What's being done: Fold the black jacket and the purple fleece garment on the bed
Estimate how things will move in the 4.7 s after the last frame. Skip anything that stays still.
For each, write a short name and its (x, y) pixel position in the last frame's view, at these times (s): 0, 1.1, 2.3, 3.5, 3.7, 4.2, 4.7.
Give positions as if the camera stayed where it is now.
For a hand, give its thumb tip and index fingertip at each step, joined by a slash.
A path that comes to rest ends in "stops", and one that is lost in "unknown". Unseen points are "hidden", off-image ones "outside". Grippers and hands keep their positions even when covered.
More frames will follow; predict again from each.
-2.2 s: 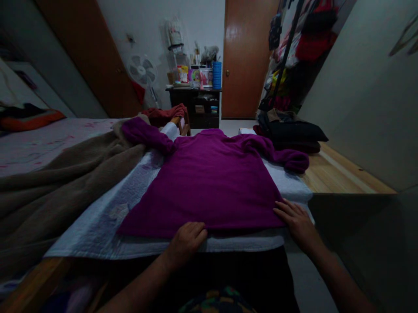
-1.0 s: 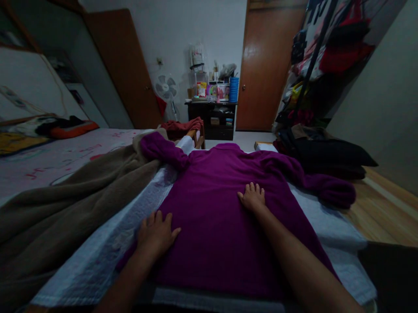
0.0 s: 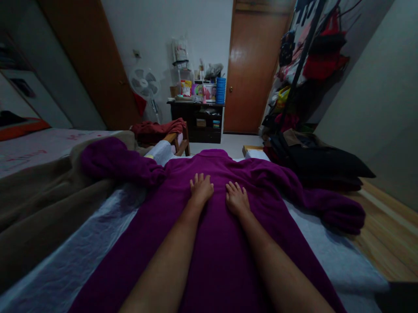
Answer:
left hand: (212, 185)/(208, 178) (217, 187)/(210, 178) (217, 187)/(211, 178) (211, 185)/(210, 178) (210, 184)/(209, 177) (211, 183)/(209, 174) (197, 166)/(195, 163)
right hand: (226, 193)/(226, 185) (241, 162)/(243, 160) (231, 164)/(238, 161) (218, 181)/(219, 174) stops

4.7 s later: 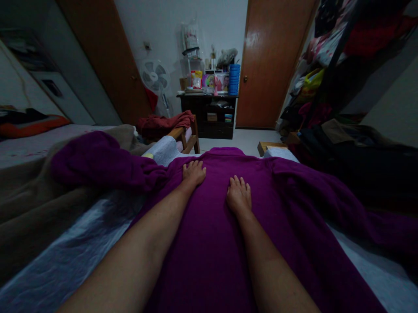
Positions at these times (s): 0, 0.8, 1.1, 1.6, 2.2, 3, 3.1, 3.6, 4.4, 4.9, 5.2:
right hand: (231, 188)/(230, 179) (231, 188)/(230, 178) (231, 188)/(230, 179) (229, 188)/(230, 178) (231, 187)/(233, 177) (235, 187)/(236, 178) (235, 187)/(236, 178) (235, 187)/(235, 179) (222, 189)/(221, 177) (223, 188)/(231, 178) (225, 188)/(233, 178)

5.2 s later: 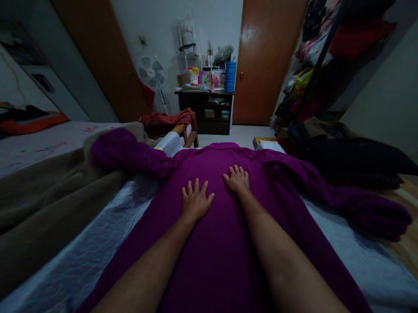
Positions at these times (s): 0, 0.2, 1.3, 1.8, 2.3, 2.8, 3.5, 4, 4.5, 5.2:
left hand: (213, 194)/(207, 181) (213, 194)/(207, 182) (212, 194)/(206, 182) (221, 224)/(217, 205) (217, 254)/(217, 231) (183, 278)/(175, 244) (223, 298)/(224, 262) (215, 298)/(223, 284) outside outside
right hand: (225, 174)/(231, 167) (234, 177)/(241, 169) (247, 209)/(262, 199) (246, 241)/(255, 221) (235, 250)/(236, 227) (260, 265)/(265, 237) (268, 297)/(269, 261) (267, 304)/(262, 266) outside/(240, 312) outside/(241, 309)

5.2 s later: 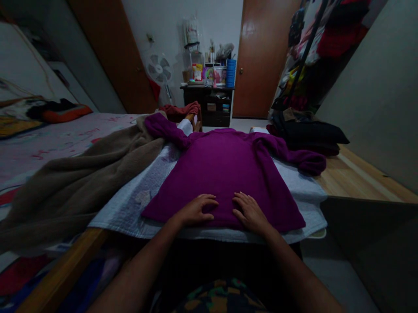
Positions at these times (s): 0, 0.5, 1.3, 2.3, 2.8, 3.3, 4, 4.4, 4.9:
left hand: (214, 219)/(219, 204) (209, 193)/(210, 182) (196, 196)/(199, 195) (189, 180)/(189, 179) (191, 191)/(197, 182) (204, 193)/(200, 190) (193, 191)/(189, 179) (190, 166)/(191, 163) (183, 157)/(184, 158)
right hand: (234, 211)/(232, 201) (234, 212)/(231, 200) (209, 198)/(209, 187) (209, 186)/(209, 187) (210, 185)/(211, 176) (218, 178)/(218, 170) (228, 174)/(231, 167) (228, 174)/(231, 167) unknown

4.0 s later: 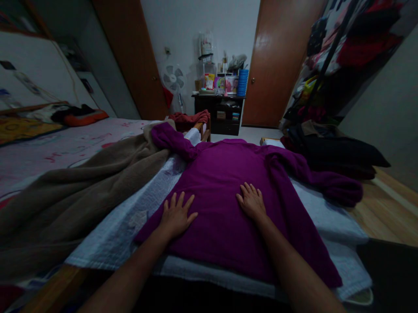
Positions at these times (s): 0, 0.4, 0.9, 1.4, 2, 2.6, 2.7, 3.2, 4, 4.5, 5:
left hand: (196, 213)/(192, 197) (195, 182)/(195, 178) (188, 171)/(189, 171) (218, 182)/(218, 176) (226, 186)/(230, 178) (223, 178)/(215, 170) (220, 179)/(212, 171) (223, 198)/(217, 187) (232, 213)/(229, 198) (242, 186)/(238, 176) (234, 180)/(227, 172)

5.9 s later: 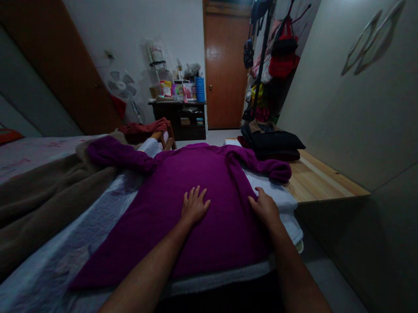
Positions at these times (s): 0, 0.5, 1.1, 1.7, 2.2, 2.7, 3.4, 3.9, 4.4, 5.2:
purple fleece garment: (197, 187) (197, 189) (198, 187) (199, 187) (199, 188) (199, 189) (194, 190) (190, 192) stops
right hand: (250, 197)/(254, 190) (252, 202)/(248, 194) (263, 191)/(265, 188) (270, 178)/(274, 171) (237, 194)/(232, 190) (259, 198)/(256, 196) (245, 221)/(242, 206) (227, 228)/(232, 220) (235, 223)/(234, 215) (225, 221)/(217, 207)

